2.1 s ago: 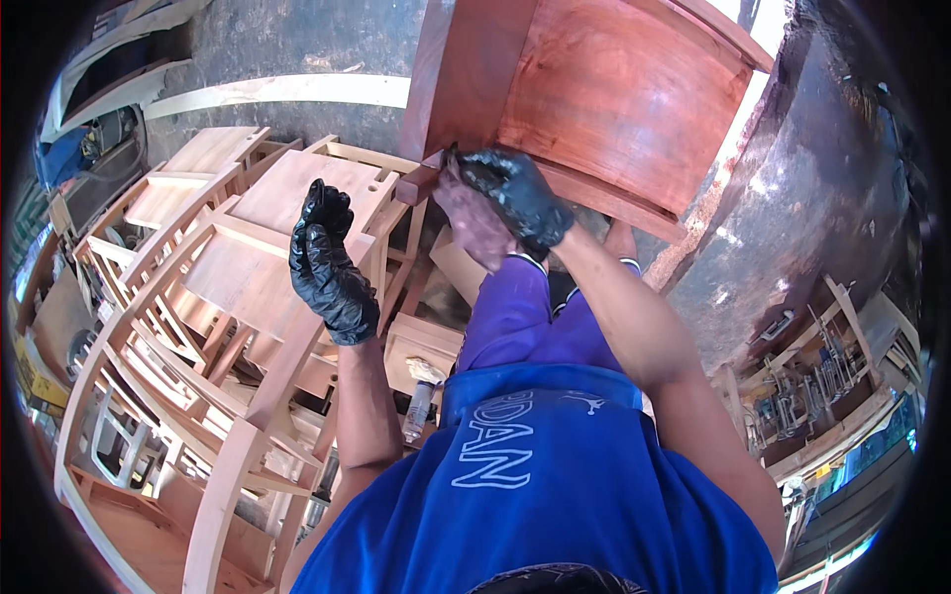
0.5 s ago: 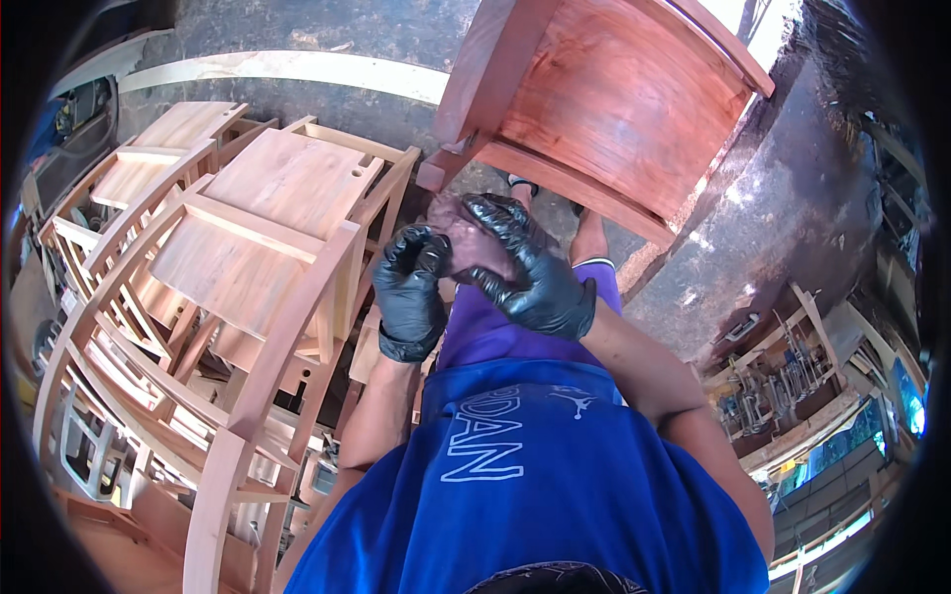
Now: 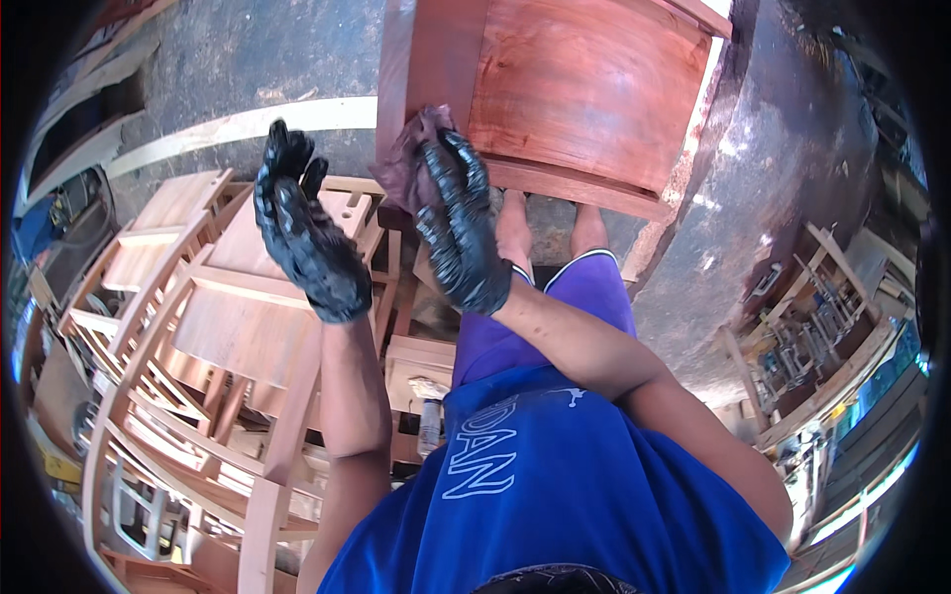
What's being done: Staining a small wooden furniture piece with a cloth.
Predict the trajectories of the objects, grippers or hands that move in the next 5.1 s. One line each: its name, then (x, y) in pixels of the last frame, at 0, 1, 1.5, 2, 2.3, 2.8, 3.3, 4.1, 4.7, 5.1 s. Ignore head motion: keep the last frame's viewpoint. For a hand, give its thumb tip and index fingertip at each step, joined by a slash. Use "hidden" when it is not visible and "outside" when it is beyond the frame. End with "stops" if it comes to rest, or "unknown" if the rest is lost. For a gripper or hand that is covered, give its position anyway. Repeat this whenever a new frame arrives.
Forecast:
mauve wiping rag: (412, 160) (457, 133) (481, 119) outside outside outside outside outside outside outside
left hand: (278, 185)/(281, 132) (312, 143)/(310, 92) (304, 62)/(299, 12) outside outside outside outside outside outside outside
right hand: (421, 196)/(439, 141) outside (494, 119)/(510, 93) outside outside outside outside outside outside outside

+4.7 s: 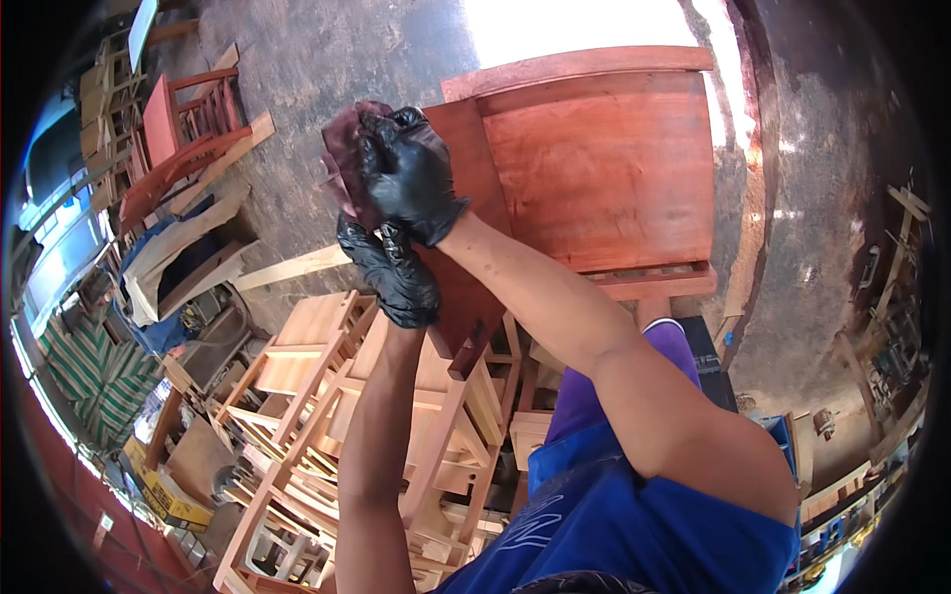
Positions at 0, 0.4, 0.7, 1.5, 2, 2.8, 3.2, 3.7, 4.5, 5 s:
mauve wiping rag: (349, 153) (341, 160) (486, 144) (417, 157) (493, 138) (497, 172) (439, 225) (452, 220) (474, 220) (450, 276)
left hand: (387, 222)/(347, 200) (382, 226)/(340, 199) (380, 225)/(342, 196) (371, 228)/(344, 197) (402, 213)/(366, 176) (377, 219)/(352, 187) (369, 236)/(343, 201) (368, 243)/(350, 196) (374, 219)/(356, 187) (353, 214)/(350, 187)
right hand: (372, 153)/(366, 125) (366, 143)/(365, 110) (485, 136)/(491, 129) (437, 129)/(439, 132) (477, 125)/(477, 125) (494, 161)/(491, 152) (457, 231)/(445, 217) (483, 214)/(466, 201) (476, 228)/(468, 220) (465, 276)/(461, 268)

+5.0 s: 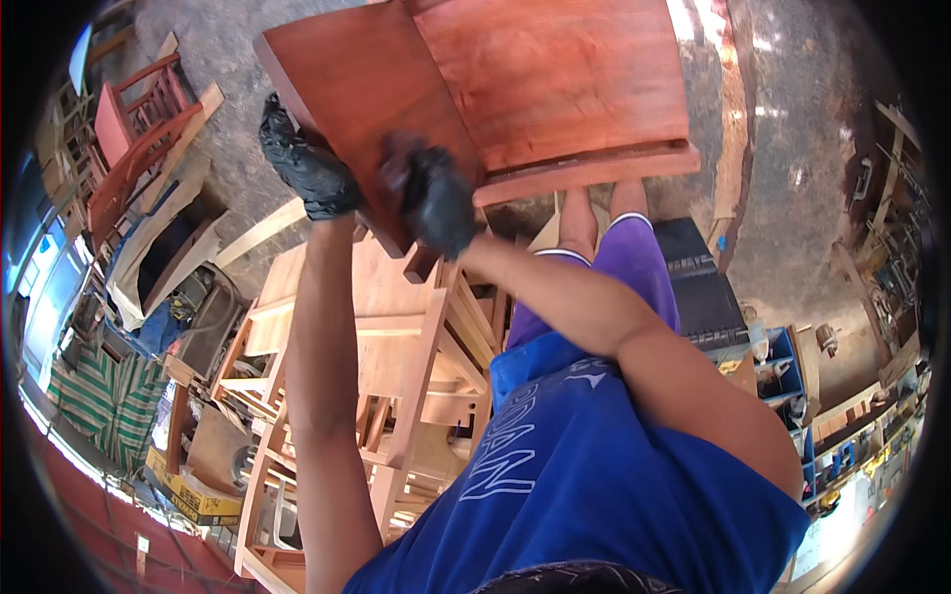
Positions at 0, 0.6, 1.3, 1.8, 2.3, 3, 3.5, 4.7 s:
mauve wiping rag: (395, 166) (417, 228) (468, 164) (441, 194) (423, 233) (444, 277) (600, 190) (745, 271)
left hand: (281, 119)/(278, 96) (277, 112)/(289, 94) (288, 105)/(285, 87) (305, 103)/(307, 95) (294, 99)/(305, 99) (288, 104)/(302, 101) (298, 89)/(302, 80) (744, 262)/(748, 241)
right hand: (412, 163)/(407, 156) (427, 212)/(421, 202) (463, 161)/(473, 165) (468, 176)/(467, 171) (428, 230)/(423, 215) (449, 246)/(437, 239) (609, 182)/(594, 161) unknown

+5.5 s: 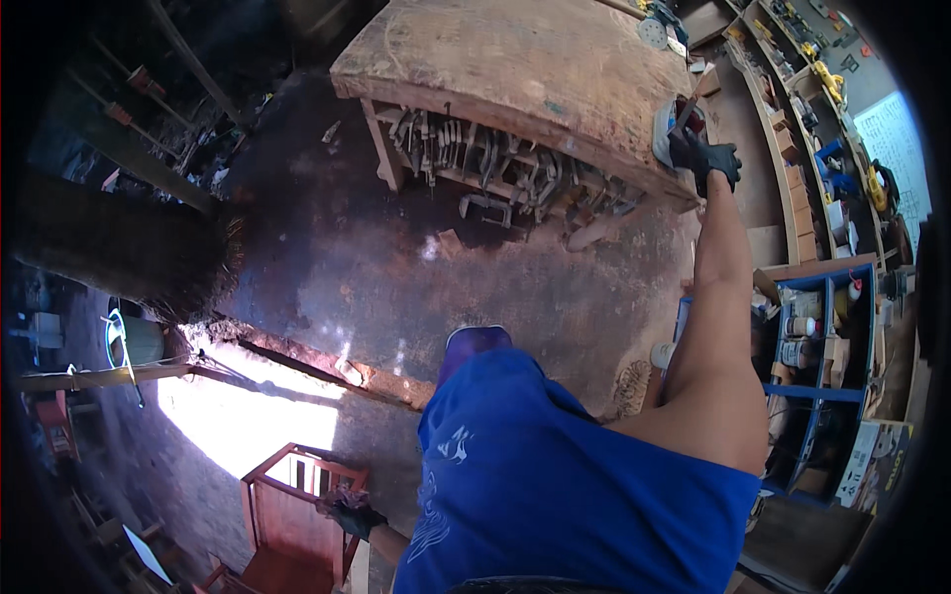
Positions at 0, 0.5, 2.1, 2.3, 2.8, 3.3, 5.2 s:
mauve wiping rag: (345, 496) (364, 483) (336, 590) outside outside outside outside
dark brown stain-soaked cloth: (682, 151) (687, 144) outside outside outside outside outside
left hand: (334, 501)/(324, 501) (341, 485)/(341, 475) (322, 589)/outside outside outside outside outside
right hand: (680, 132)/(723, 145) (698, 141)/(705, 142) (302, 551)/(283, 553) outside outside outside outside

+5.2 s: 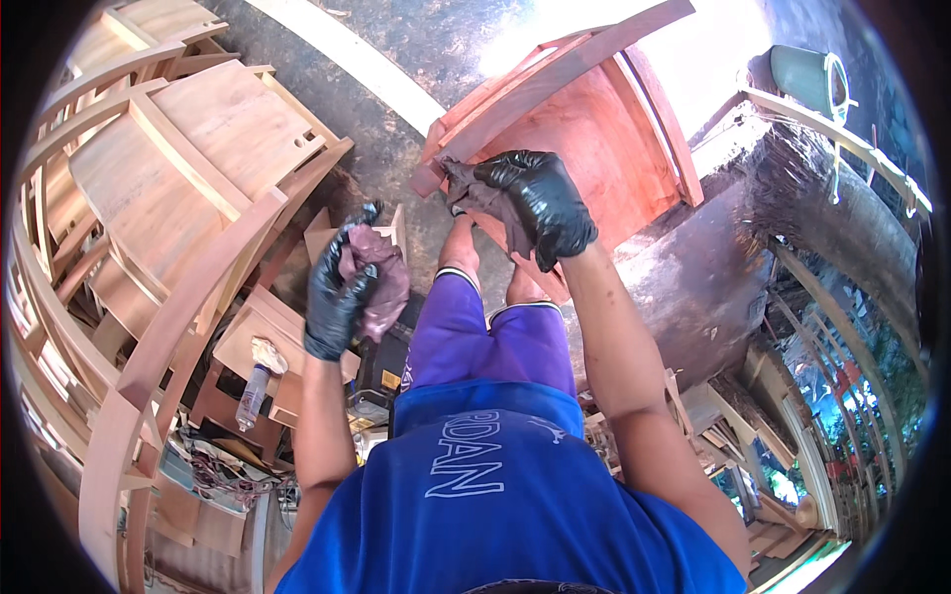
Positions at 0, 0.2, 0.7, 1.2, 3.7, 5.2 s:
mauve wiping rag: (377, 276) (362, 247) (372, 250) (379, 201) (613, 417) (641, 490)
dark brown stain-soaked cloth: (484, 196) (489, 196) (477, 199) (466, 208) (620, 501) hidden
left hand: (375, 268)/(365, 224) (370, 243)/(370, 178) (389, 256)/(379, 173) (382, 221)/(418, 152) (616, 423)/(636, 395) (643, 495)/(652, 481)
right hand: (486, 200)/(474, 168) (485, 224)/(468, 182) (471, 173)/(466, 174) (462, 206)/(457, 181) (620, 512)/(623, 508) (629, 522)/(635, 520)

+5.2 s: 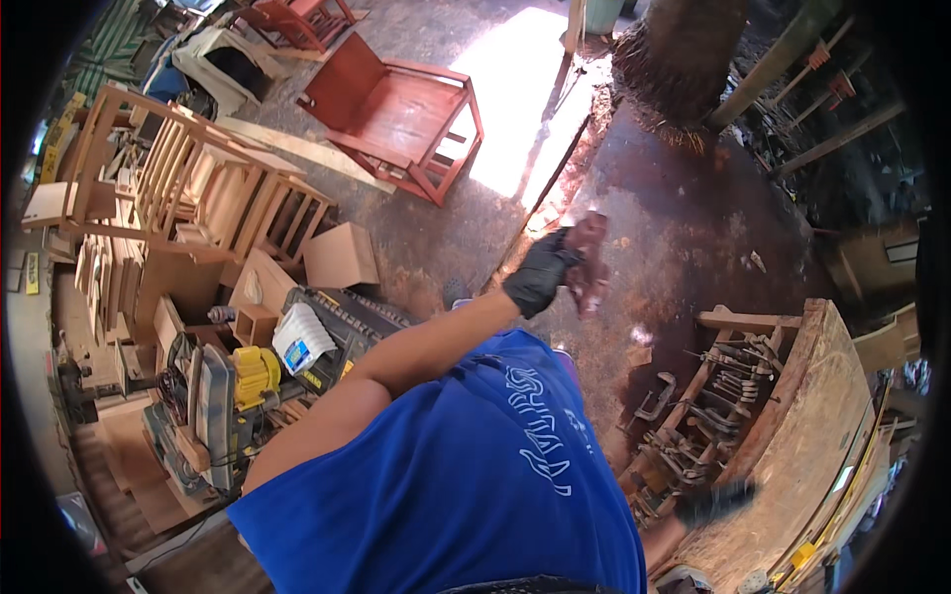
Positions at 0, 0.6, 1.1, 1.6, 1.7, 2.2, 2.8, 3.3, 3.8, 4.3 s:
mauve wiping rag: (587, 260) (457, 146) (366, 119) (324, 102) (317, 95) (314, 91) (314, 103) (322, 102) (324, 104) (303, 60)
left hand: (582, 248)/(590, 232) (411, 174)/(408, 152) (341, 143)/(335, 136) (305, 169)/(305, 166) (300, 167)/(301, 164) (281, 164)/(283, 164) (299, 159)/(301, 159) (293, 169)/(295, 164) stops
right hand: (734, 493)/(751, 492) (466, 134)/(457, 139) (365, 114)/(366, 113) (333, 90)/(335, 94) (323, 90)/(325, 88) (319, 101)/(310, 91) (321, 108)/(314, 98) (330, 105)/(322, 99) (329, 110)/(323, 99) (305, 64)/(301, 59)

